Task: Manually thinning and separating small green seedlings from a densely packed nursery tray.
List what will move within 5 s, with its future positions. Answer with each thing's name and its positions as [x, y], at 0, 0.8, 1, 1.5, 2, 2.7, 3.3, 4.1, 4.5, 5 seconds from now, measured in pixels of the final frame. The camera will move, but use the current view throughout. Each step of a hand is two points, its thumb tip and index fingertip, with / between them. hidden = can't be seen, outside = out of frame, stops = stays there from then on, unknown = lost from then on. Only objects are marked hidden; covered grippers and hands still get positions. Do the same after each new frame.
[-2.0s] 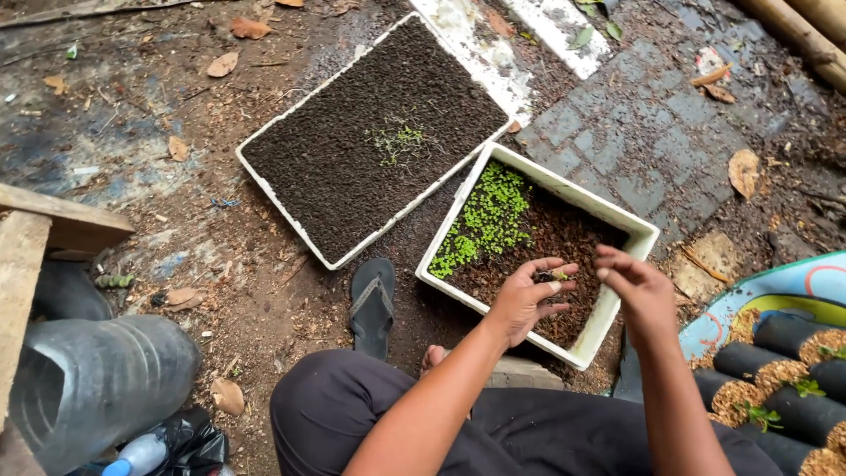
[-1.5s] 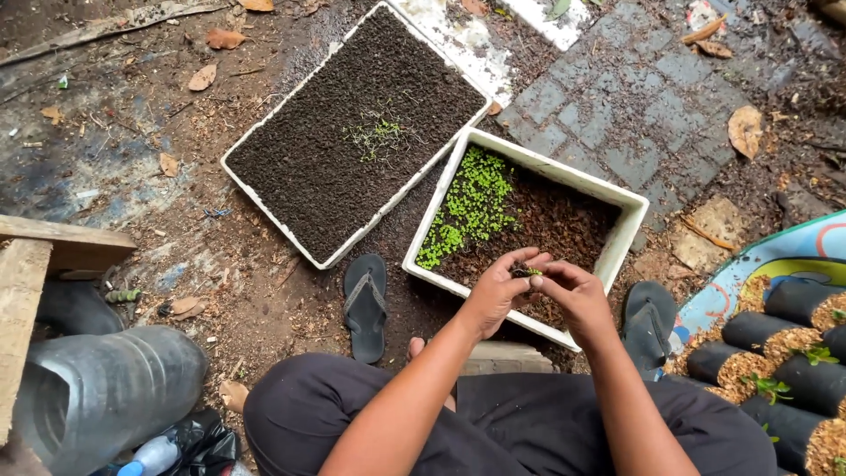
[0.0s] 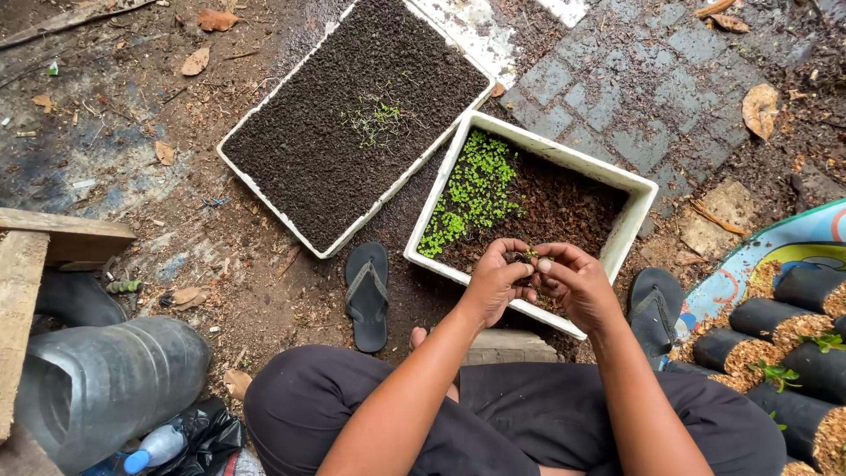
small seedling clump with soil: [526, 259] [528, 262] [528, 261] [527, 259] [532, 262] [529, 265] [520, 259] [523, 265] [533, 265] [602, 248]
left hand: [532, 268]/[526, 249] [526, 260]/[523, 253] [531, 261]/[526, 251] [530, 263]/[528, 249] [527, 255]/[530, 253] [527, 260]/[527, 253] [532, 264]/[526, 249] [531, 267]/[525, 255] [533, 259]/[529, 256] [514, 230]/[526, 231]
right hand: [538, 263]/[536, 248] [540, 258]/[541, 253] [538, 257]/[541, 253] [576, 253]/[575, 247] [534, 265]/[540, 250] [534, 264]/[542, 258] [568, 262]/[572, 253] [532, 266]/[536, 260] [535, 261]/[540, 256] [605, 246]/[605, 240]

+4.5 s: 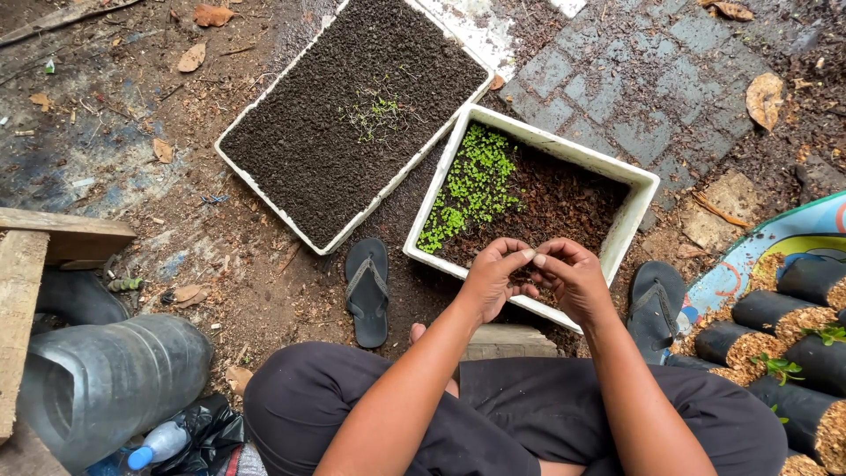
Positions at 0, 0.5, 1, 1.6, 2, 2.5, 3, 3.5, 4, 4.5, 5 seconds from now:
small seedling clump with soil: [533, 260] [602, 242] [601, 245] hidden hidden hidden hidden hidden hidden hidden hidden
small bunch of green seedlings: hidden hidden hidden hidden hidden [526, 213] [541, 232] [548, 261] [548, 262] [545, 255] [537, 258]
left hand: [532, 254]/[528, 251] [513, 225]/[525, 226] [539, 331]/[524, 335] [520, 335]/[518, 344] [535, 334]/[543, 323] [540, 337]/[538, 317] [506, 248]/[510, 246] [538, 257]/[540, 251] [546, 263]/[543, 252] [538, 262]/[535, 255] [535, 259]/[531, 250]
right hand: [535, 256]/[540, 251] [605, 241]/[605, 235] [607, 245]/[609, 242] [462, 80]/[473, 75] [532, 211]/[539, 204] [530, 211]/[531, 214] [543, 228]/[544, 225] [552, 263]/[553, 255] [549, 259]/[551, 255] [571, 240]/[569, 238] [542, 259]/[544, 253]

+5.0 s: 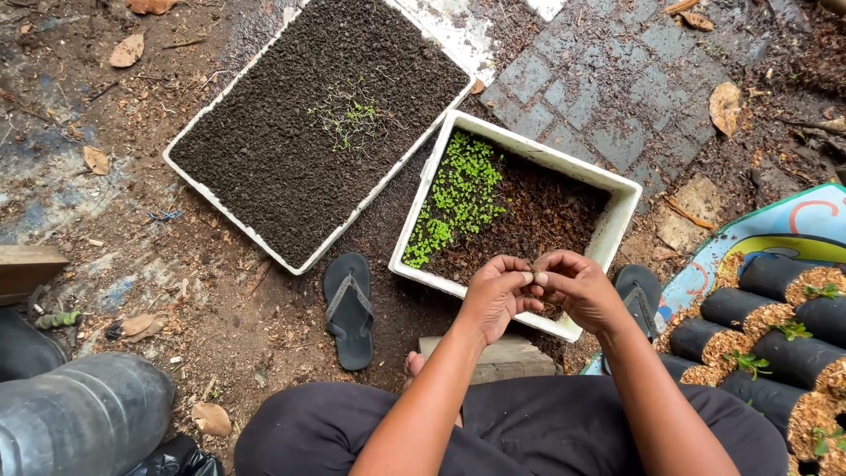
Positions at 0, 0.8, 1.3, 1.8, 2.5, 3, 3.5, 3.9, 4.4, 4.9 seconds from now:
small bunch of green seedlings: [533, 275] [572, 247] [509, 204] [530, 199] [531, 269] [572, 242] [481, 143] hidden hidden hidden
left hand: [532, 277]/[527, 268] [531, 325]/[520, 322] [526, 317]/[515, 295] [532, 293]/[521, 282] [527, 268]/[522, 261] [524, 311]/[507, 268] [528, 344]/[514, 345] [520, 335]/[522, 314] [517, 329]/[520, 316] [519, 327]/[521, 314]
right hand: [538, 276]/[539, 269] [576, 244]/[576, 236] [506, 203]/[514, 198] [526, 196]/[528, 194] [535, 270]/[531, 258] [576, 240]/[576, 233] [483, 138]/[482, 148] [497, 219]/[502, 202] [502, 213]/[501, 208] [517, 211]/[517, 207]

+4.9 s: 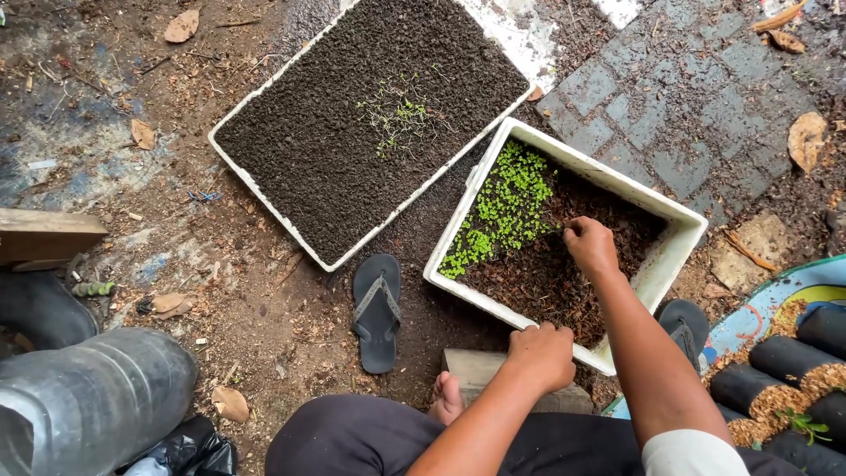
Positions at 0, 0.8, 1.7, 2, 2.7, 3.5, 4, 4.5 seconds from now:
green seedling clump with roots and soil: [563, 229] [598, 304] [594, 305] [591, 311] [593, 313] [595, 304] [583, 302] [570, 302]
left hand: [563, 359]/[564, 344] [594, 314]/[595, 288] [592, 310]/[590, 291] [588, 307]/[591, 296] [587, 308]/[583, 300] [579, 300]/[576, 297] [563, 286]/[571, 281] [564, 286]/[572, 279]
right hand: [567, 230]/[566, 226] [605, 326]/[607, 314] [603, 308]/[606, 305] [601, 305]/[603, 304] [601, 310]/[602, 309] [623, 303]/[622, 300] [613, 304]/[608, 291] [578, 313]/[579, 308]

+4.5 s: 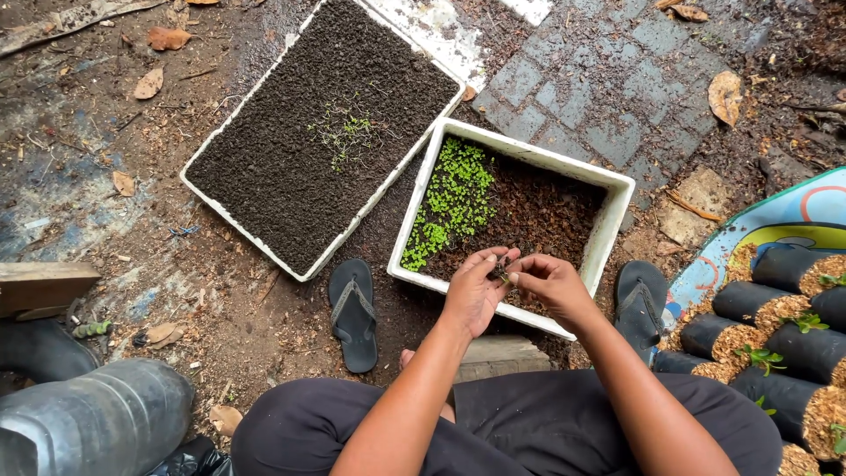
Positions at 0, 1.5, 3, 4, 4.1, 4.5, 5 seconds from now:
green seedling clump with roots and soil: [502, 270] [518, 264] [511, 279] [542, 242] [507, 217] [341, 97] hidden
left hand: [495, 256]/[503, 249] [494, 258]/[494, 252] [506, 281]/[503, 264] [514, 332]/[510, 325] [517, 340]/[510, 332] [507, 321]/[506, 328] [460, 246]/[498, 261]
right hand: [508, 277]/[511, 274] [540, 256]/[542, 250] [517, 284]/[520, 279] [545, 247]/[542, 242] [506, 223]/[509, 224] [351, 112]/[346, 98] [496, 278]/[491, 254]

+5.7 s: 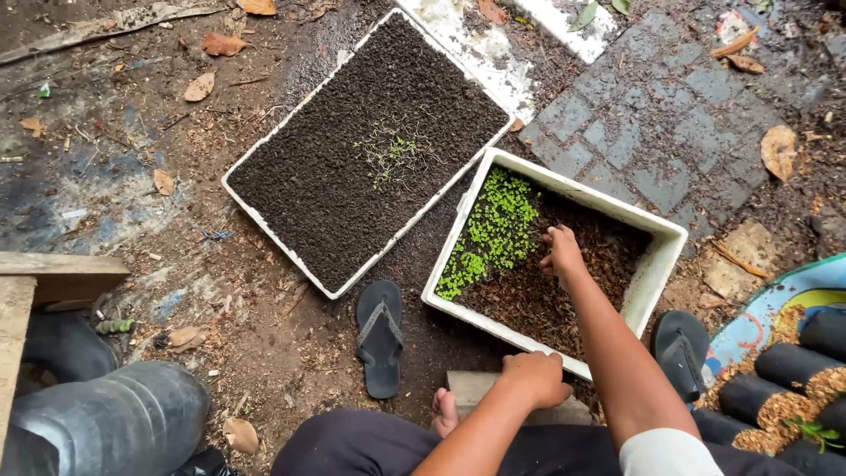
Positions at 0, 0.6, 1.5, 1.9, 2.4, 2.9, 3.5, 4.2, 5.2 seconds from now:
tiny green seedling sprig: hidden hidden hidden hidden [547, 257] [571, 259] [457, 152] hidden hidden
right hand: [553, 229]/[558, 225] [539, 219]/[545, 222] [553, 225]/[534, 234] [576, 251]/[571, 246] [545, 259]/[554, 250] [575, 256]/[577, 260] [466, 156]/[460, 146] [560, 257]/[560, 257] [545, 250]/[546, 251]

